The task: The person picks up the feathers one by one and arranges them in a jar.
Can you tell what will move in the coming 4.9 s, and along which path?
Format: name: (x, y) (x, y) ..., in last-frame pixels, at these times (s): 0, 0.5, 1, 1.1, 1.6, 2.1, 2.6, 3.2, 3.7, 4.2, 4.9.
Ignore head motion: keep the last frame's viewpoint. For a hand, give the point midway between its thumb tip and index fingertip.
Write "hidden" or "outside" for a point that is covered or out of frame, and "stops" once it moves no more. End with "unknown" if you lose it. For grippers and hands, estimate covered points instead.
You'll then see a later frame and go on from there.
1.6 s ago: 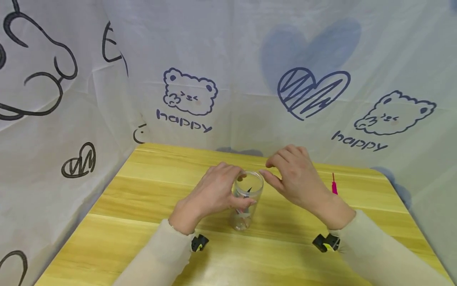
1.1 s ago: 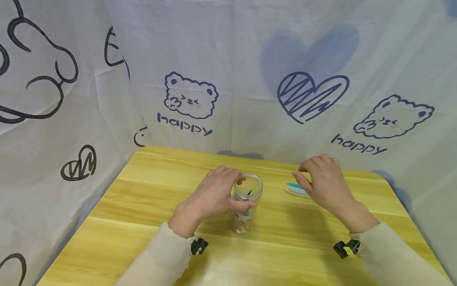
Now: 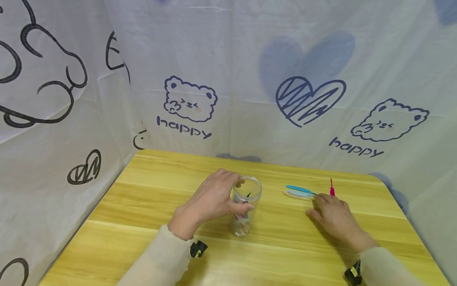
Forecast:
cream feather: (296, 198) (296, 198) (302, 209) (301, 211) (298, 216) (298, 217) (297, 216) (300, 218) (304, 221) (303, 217) (296, 201)
right hand: (304, 201) (298, 206) (302, 220) (302, 224) (302, 226) (305, 217) (302, 219) (305, 221) (307, 217) (306, 211) (300, 200)

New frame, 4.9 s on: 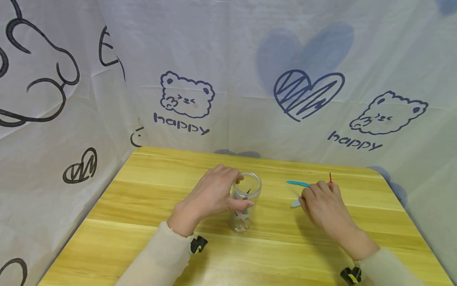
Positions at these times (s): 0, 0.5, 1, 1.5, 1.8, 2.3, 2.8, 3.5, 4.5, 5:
cream feather: (294, 196) (282, 178) (267, 160) (259, 153) (254, 153) (249, 161) (250, 169) (252, 171) (252, 171) hidden
right hand: (299, 195) (285, 180) (270, 170) (261, 165) (255, 164) (251, 170) (252, 174) stops

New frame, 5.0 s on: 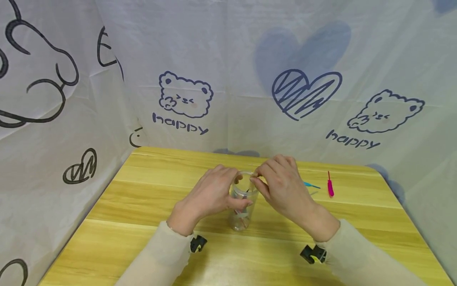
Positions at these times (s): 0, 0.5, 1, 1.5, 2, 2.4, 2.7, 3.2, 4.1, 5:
right hand: (251, 176) (252, 174) (256, 171) (271, 168) (297, 172) (304, 187) (305, 192) (301, 195) (299, 203) (302, 198)

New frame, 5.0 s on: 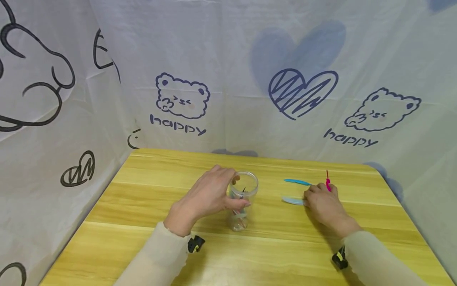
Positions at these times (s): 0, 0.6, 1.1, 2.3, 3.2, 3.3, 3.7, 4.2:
pale blue feather: (293, 201) (295, 194) (293, 198) (287, 178) (273, 161) (269, 159) (253, 153) (241, 158)
right hand: (300, 197) (301, 198) (305, 197) (293, 181) (279, 167) (273, 166) (255, 164) (242, 168)

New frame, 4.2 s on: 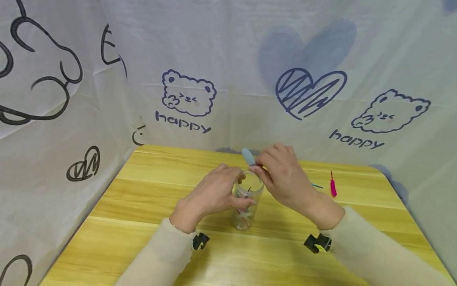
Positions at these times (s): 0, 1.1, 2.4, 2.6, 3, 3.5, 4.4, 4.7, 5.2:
bright blue feather: (316, 186) (316, 186) (316, 186) (316, 186) (316, 186) (306, 182) (296, 192) (294, 197) (297, 201)
right hand: (249, 167) (251, 176) (284, 167) (299, 167) (307, 177) (299, 186) (291, 200) (291, 207) (293, 203)

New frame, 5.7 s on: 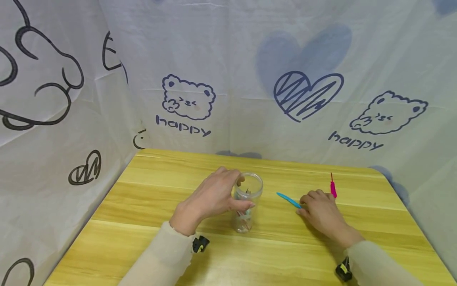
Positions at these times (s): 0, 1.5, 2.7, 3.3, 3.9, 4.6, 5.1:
bright blue feather: (289, 200) (292, 193) (279, 169) (268, 154) (250, 158) (254, 166) (247, 209)
right hand: (294, 204) (299, 194) (284, 175) (270, 164) (251, 170) (254, 176) (254, 175)

